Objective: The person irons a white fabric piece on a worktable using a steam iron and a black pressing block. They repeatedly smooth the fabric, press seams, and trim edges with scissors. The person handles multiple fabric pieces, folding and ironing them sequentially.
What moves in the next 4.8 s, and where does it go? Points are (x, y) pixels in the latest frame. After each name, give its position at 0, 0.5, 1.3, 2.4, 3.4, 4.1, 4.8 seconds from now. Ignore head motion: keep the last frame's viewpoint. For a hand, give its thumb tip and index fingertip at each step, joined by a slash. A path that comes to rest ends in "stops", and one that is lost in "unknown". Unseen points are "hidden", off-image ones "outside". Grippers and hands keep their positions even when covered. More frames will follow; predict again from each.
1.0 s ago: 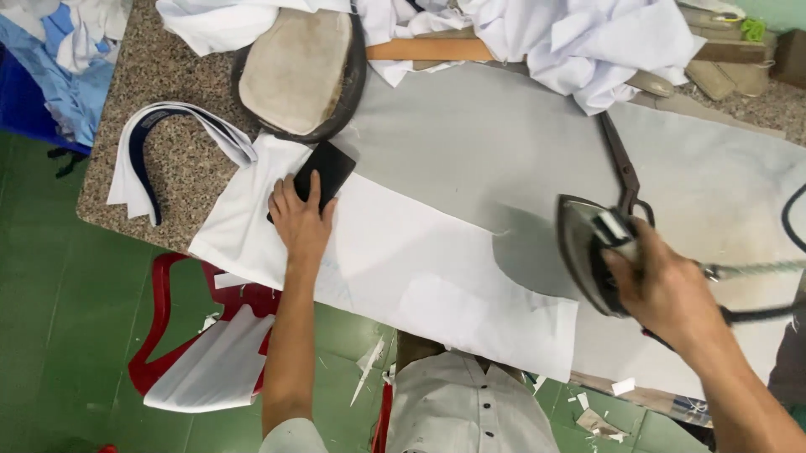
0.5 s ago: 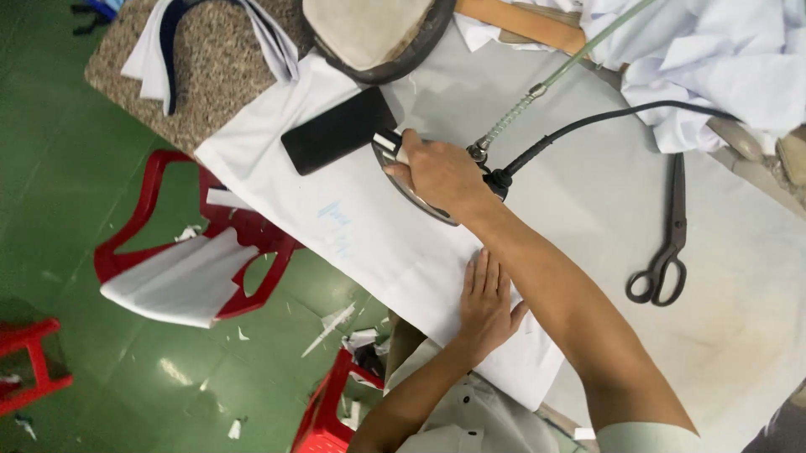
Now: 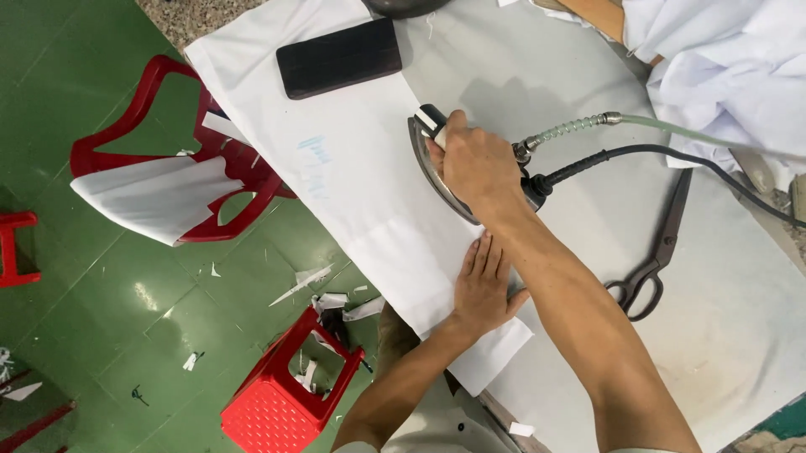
steam iron: (466, 170) (472, 174) (449, 143) (486, 198) (492, 207) stops
left hand: (529, 289)/(508, 245) (525, 353)/(522, 319) (517, 277)/(494, 233) (546, 333)/(534, 286) (525, 349)/(499, 298) (529, 316)/(502, 271) (436, 231)/(421, 200)
right hand: (430, 148)/(457, 143) (437, 146)/(465, 148) (415, 128)/(445, 122) (452, 169)/(484, 169) (458, 179)/(491, 180) (458, 189)/(489, 187) (461, 188)/(490, 186)

